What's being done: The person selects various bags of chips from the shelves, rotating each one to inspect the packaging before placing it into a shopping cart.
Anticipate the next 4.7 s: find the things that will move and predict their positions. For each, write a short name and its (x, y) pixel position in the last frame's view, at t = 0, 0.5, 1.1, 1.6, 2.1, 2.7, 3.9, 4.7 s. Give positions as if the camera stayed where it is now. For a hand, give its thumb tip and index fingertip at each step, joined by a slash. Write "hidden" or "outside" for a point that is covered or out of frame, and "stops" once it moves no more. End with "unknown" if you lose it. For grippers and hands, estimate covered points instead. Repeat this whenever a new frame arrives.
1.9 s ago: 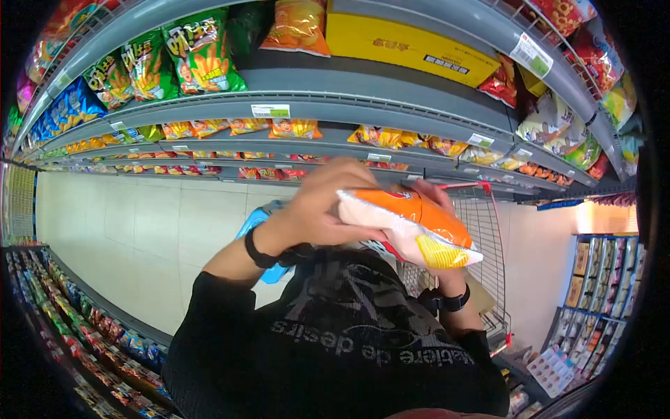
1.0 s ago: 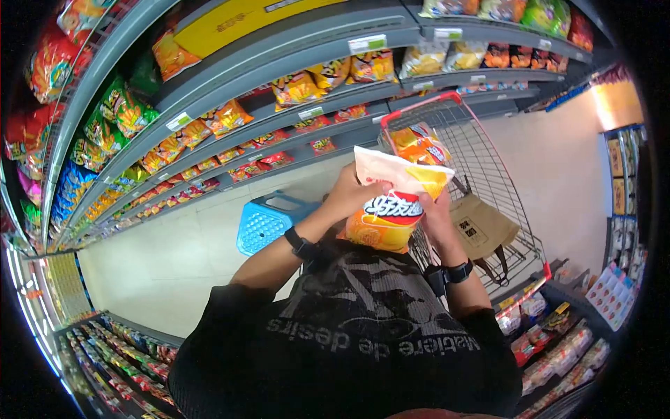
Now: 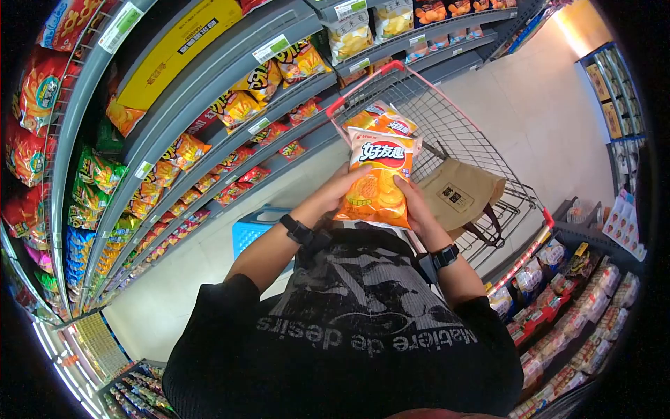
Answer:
orange and white chip bag: (378, 178) (370, 172) (390, 157) (384, 159) (401, 170) (384, 167) (393, 178) (411, 154)
left hand: (371, 167)/(373, 162) (361, 166)/(362, 155) (367, 168)/(352, 136) (376, 180)/(379, 158) (393, 196)/(391, 156) (384, 173)/(380, 155) (392, 180)/(391, 178) (334, 172)/(334, 165)
right hand: (396, 178)/(386, 176) (383, 174)/(374, 171) (389, 169)/(396, 153) (416, 161)/(426, 140) (433, 154)/(432, 143) (404, 175)/(394, 170) (410, 184)/(406, 179) (407, 165)/(408, 159)

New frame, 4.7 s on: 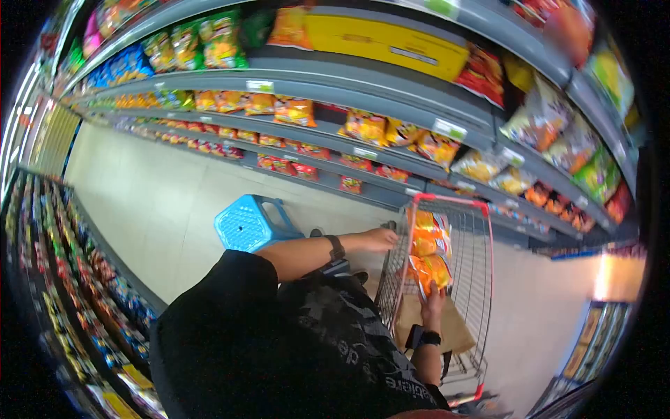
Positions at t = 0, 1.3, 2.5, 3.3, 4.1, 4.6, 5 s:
orange and white chip bag: (430, 271) (434, 255) stops
green potato snack bag: (221, 42) (227, 42) (260, 119) (416, 282) (415, 300) (431, 291) (427, 289)
left hand: (396, 247)/(396, 240) (203, 20)/(202, 23) (220, 108)/(219, 100) (423, 277)/(429, 252) (423, 303)/(424, 286) (413, 295)/(419, 270) (414, 300)/(422, 274)
right hand: (435, 283)/(437, 278) (294, 149)/(293, 140) (210, 112)/(231, 80) (424, 298)/(427, 282) (427, 310)/(418, 298) (424, 302)/(435, 290) (443, 311)/(457, 293)

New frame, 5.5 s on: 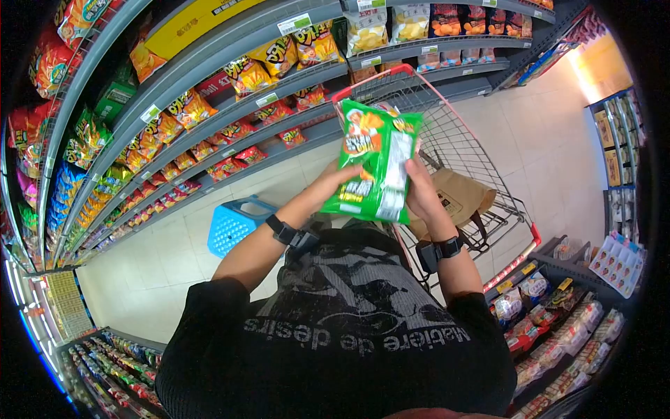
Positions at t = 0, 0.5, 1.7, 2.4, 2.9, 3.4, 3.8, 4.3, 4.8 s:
green potato snack bag: (375, 162) (377, 167) (392, 185) (344, 184) (248, 186) (248, 186) (248, 186) (248, 186) hidden
green potato snack bag: (92, 131) (92, 131) (92, 131) (92, 131) (89, 131) (93, 130) (92, 130) (138, 138) (182, 141)
left hand: (363, 167)/(369, 157) (371, 165)/(373, 159) (388, 185)/(385, 190) (242, 147)/(244, 141) (93, 136)/(88, 138) (83, 137)/(82, 138) (75, 141)/(76, 141) (124, 145)/(124, 145) (147, 139)/(149, 120)
right hand: (405, 160)/(397, 150) (396, 169)/(386, 166) (408, 195)/(401, 194) (411, 181)/(404, 182) (382, 151)/(389, 150) (306, 146)/(306, 146) (262, 140)/(260, 138) (163, 138)/(177, 125) (196, 126)/(195, 135)

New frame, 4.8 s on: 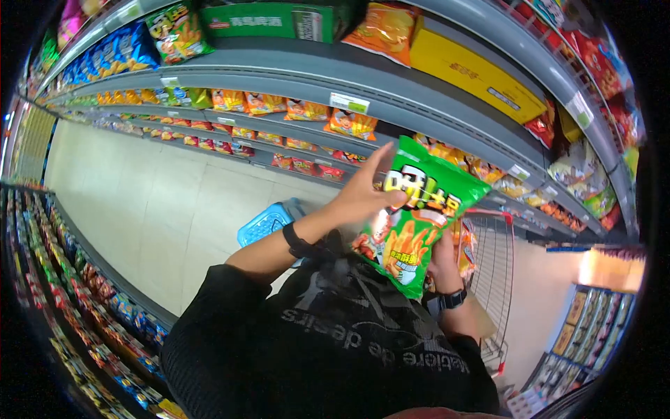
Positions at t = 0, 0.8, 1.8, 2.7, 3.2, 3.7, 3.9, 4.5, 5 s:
green potato snack bag: (415, 215) (394, 204) (385, 180) (400, 204) (392, 206) (394, 212) (412, 212) (471, 258) (474, 281)
left hand: (404, 193)/(401, 155) (392, 199)/(385, 170) (385, 190)/(373, 162) (391, 203)/(387, 185) (388, 202)/(388, 198) (389, 209)/(390, 200) (399, 215)/(392, 199) (483, 267)/(476, 259) (476, 283)/(468, 270)
right hand: (441, 218)/(417, 209) (404, 218)/(411, 198) (406, 220)/(420, 186) (418, 207)/(413, 198) (407, 213)/(397, 211) (413, 217)/(401, 214) (425, 225)/(425, 216) (483, 279)/(484, 267) (484, 291)/(477, 287)

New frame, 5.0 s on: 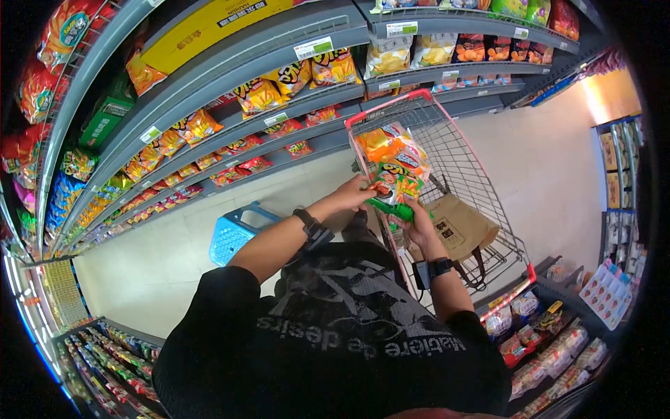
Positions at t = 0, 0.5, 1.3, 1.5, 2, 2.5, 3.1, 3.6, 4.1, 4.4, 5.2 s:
green potato snack bag: (396, 190) (413, 170) (412, 157) stops
green potato snack bag: (80, 163) (80, 163) (78, 164) (82, 160) (79, 162) (77, 166) (195, 166) (242, 182) (346, 189) (365, 190) (377, 174)
left hand: (378, 194)/(370, 183) (255, 160)/(258, 150) (74, 176)/(72, 178) (74, 173)/(72, 176) (75, 174)/(76, 174) (71, 190)/(69, 191) (161, 188)/(158, 189) (214, 195)/(218, 158) (333, 170)/(336, 158) (361, 185)/(363, 176) (352, 193)/(341, 161)
right hand: (408, 196)/(402, 195) (412, 177)/(414, 173) (398, 175)/(401, 171) (381, 179)/(386, 175) (339, 166)/(340, 167) (285, 153)/(288, 155) (187, 195)/(204, 167) (236, 199)/(244, 174) (356, 200)/(361, 182) (387, 192)/(380, 185) (376, 192)/(388, 171)

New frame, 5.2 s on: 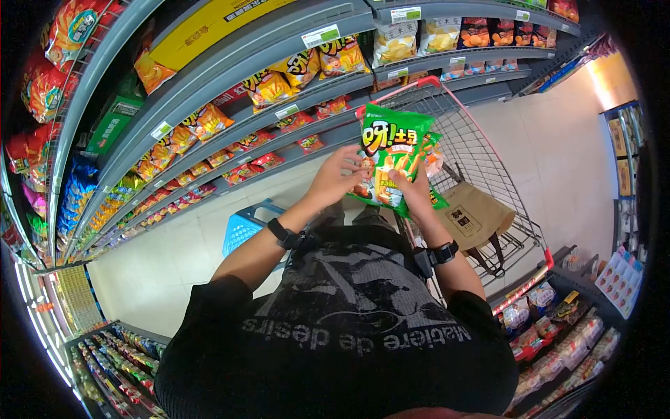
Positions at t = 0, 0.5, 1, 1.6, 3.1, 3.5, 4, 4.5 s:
green potato snack bag: (390, 157) (371, 161) (382, 174) (372, 172) (421, 175) (426, 189) (426, 183) (426, 183)
left hand: (367, 175)/(354, 145) (358, 182)/(355, 152) (369, 195)/(358, 153) (363, 165)/(364, 156) (376, 177)/(378, 168) (365, 175)/(366, 170) (311, 145)/(314, 140) (234, 78)/(230, 75)
right hand: (391, 173)/(402, 154) (410, 160)/(415, 138) (410, 160)/(410, 141) (390, 170)/(379, 169) (430, 182)/(433, 175) (430, 191)/(440, 180) (397, 181)/(395, 176) (368, 180)/(367, 175)

